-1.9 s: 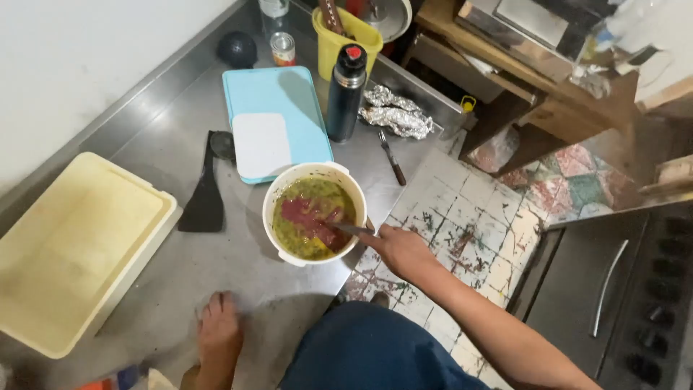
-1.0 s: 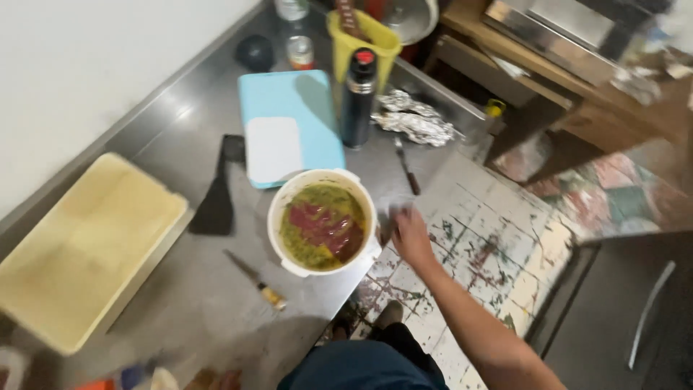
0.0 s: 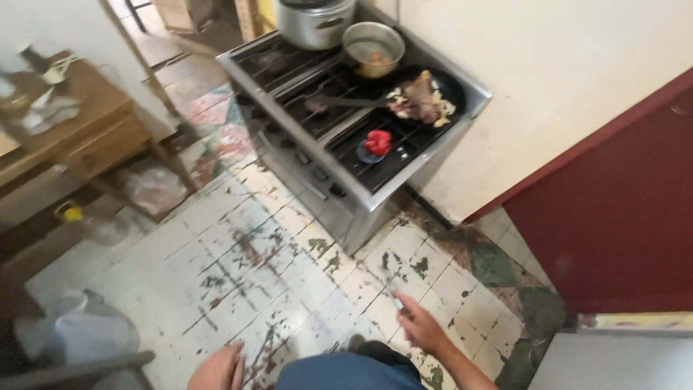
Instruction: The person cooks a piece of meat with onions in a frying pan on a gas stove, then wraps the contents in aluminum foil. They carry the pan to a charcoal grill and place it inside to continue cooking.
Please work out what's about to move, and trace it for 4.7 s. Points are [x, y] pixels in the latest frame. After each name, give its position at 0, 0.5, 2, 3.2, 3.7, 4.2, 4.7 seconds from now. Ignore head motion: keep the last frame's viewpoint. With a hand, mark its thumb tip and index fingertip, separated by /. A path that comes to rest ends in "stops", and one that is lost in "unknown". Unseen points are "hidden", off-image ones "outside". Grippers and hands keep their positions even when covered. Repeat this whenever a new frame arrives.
seared piece of meat: [420, 99] [420, 99] [440, 97] [420, 91] stops
metal fork with dark handle: [394, 298] [438, 94] [459, 87] [425, 51] [448, 64] [449, 77] [444, 78]
left hand: [259, 337]/[257, 323] [337, 120]/[339, 90] [343, 108]/[335, 104] [339, 108]/[333, 105] stops
right hand: [400, 315]/[394, 293] [442, 126]/[437, 116] [466, 107]/[462, 104] [440, 73]/[437, 74] [455, 86]/[448, 85] [458, 99]/[450, 98] [449, 99]/[443, 93]

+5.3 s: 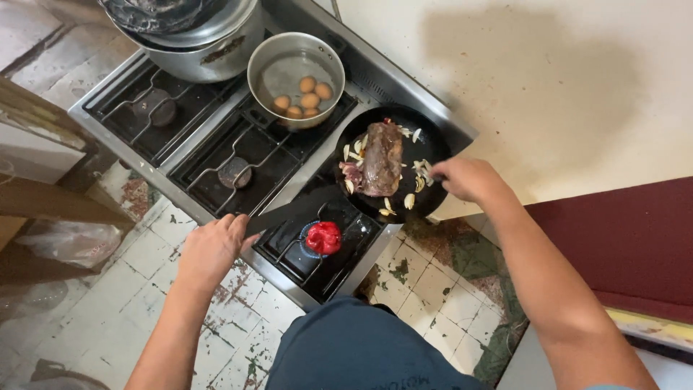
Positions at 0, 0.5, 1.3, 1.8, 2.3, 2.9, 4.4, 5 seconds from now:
seared piece of meat: [381, 158] [381, 158] [381, 158] [390, 161] [387, 162] [386, 162] [406, 161] [401, 158]
metal fork with dark handle: [433, 173] [443, 173] [402, 196] [423, 190] [394, 173] [397, 185] [434, 186] [424, 165]
right hand: [441, 188]/[431, 182] [446, 190]/[441, 180] [418, 217]/[405, 204] [443, 204]/[431, 193] [409, 195]/[396, 180] [408, 205]/[398, 191] [438, 193]/[432, 183] [425, 174]/[423, 167]

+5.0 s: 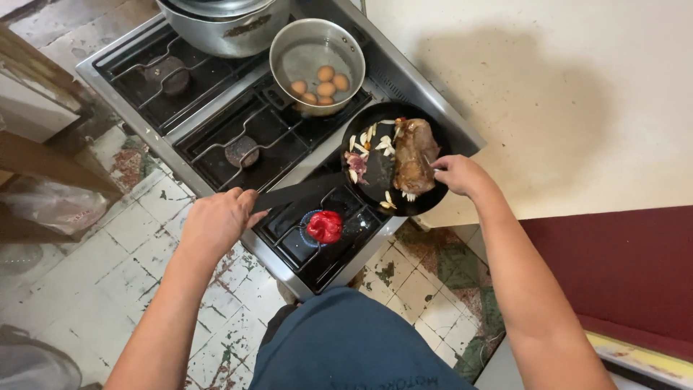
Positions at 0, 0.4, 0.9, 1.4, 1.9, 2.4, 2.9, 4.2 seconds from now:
seared piece of meat: [415, 156] [408, 154] [403, 155] [399, 156] [401, 150] stops
metal fork with dark handle: [434, 166] [430, 163] [434, 169] [423, 176] [395, 163] [372, 154] [378, 180] [429, 194]
right hand: [435, 175]/[432, 168] [441, 174]/[433, 163] [446, 181]/[438, 170] [430, 184]/[423, 172] [410, 185]/[400, 176] [382, 174]/[383, 177] [384, 196]/[384, 195] [431, 199]/[429, 192]

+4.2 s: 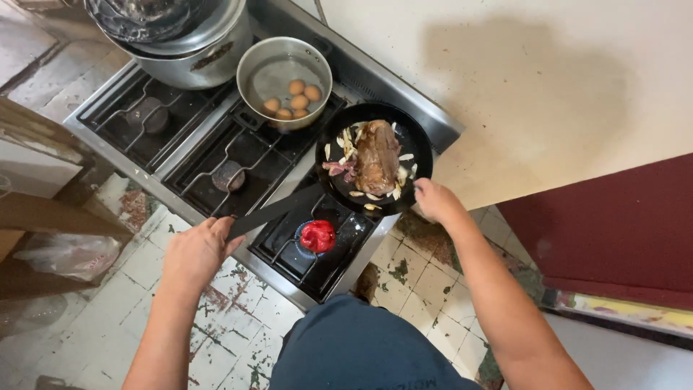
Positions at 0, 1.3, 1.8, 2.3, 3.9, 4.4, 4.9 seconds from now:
black frying pan: [374, 159] [375, 159] [376, 159] [378, 157] [362, 150] [362, 150] hidden
seared piece of meat: [377, 157] [368, 158] [365, 147] [365, 147] [365, 147] [365, 147] hidden
metal fork with dark handle: [415, 186] [390, 166] [351, 158] [374, 176] [429, 196] [337, 244] outside
right hand: [417, 192]/[415, 185] [395, 169]/[387, 159] [361, 174]/[359, 174] [390, 187]/[388, 191] [440, 217]/[434, 214] [343, 248]/[335, 259] outside

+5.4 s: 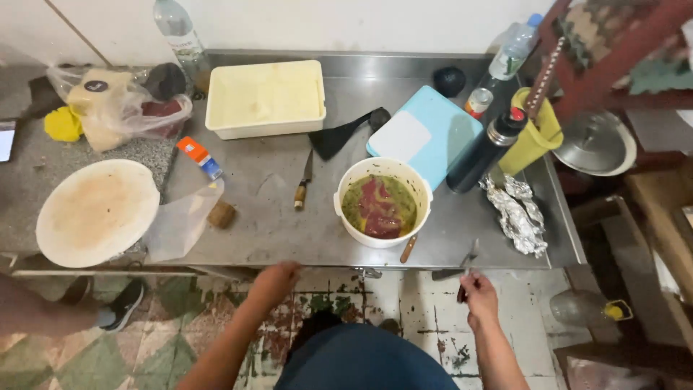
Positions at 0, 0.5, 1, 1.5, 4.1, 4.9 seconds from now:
metal fork with dark handle: [468, 268] [489, 243] stops
white bowl of marinating meat: [382, 202] [382, 202] [409, 209] [439, 209] hidden hidden
left hand: [297, 276]/[300, 267] [279, 131]/[285, 138] [278, 110]/[284, 119] [349, 136]/[357, 128] unknown
right hand: [463, 275]/[468, 271] [416, 230]/[412, 235] [428, 244]/[428, 246] [460, 243]/[457, 248] outside outside

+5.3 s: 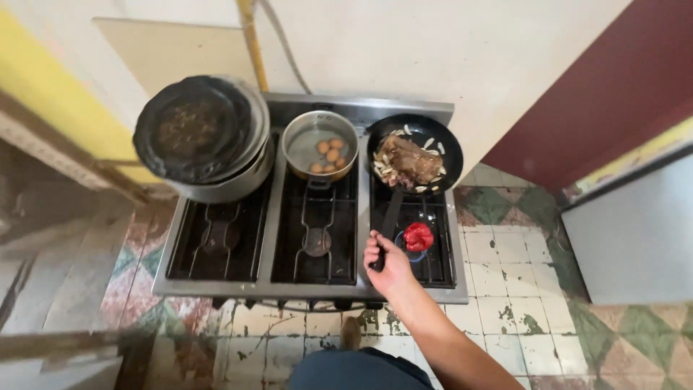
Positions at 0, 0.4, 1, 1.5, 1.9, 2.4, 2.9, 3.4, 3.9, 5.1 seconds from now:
black frying pan: [414, 155] [415, 156] [411, 153] [565, 256] outside outside outside outside outside outside
seared piece of meat: [413, 159] [411, 165] [413, 161] [555, 255] outside outside outside outside outside hidden
right hand: [378, 236]/[373, 234] [377, 239]/[371, 246] [376, 244]/[382, 247] [465, 371]/[465, 380] outside outside outside outside outside unknown

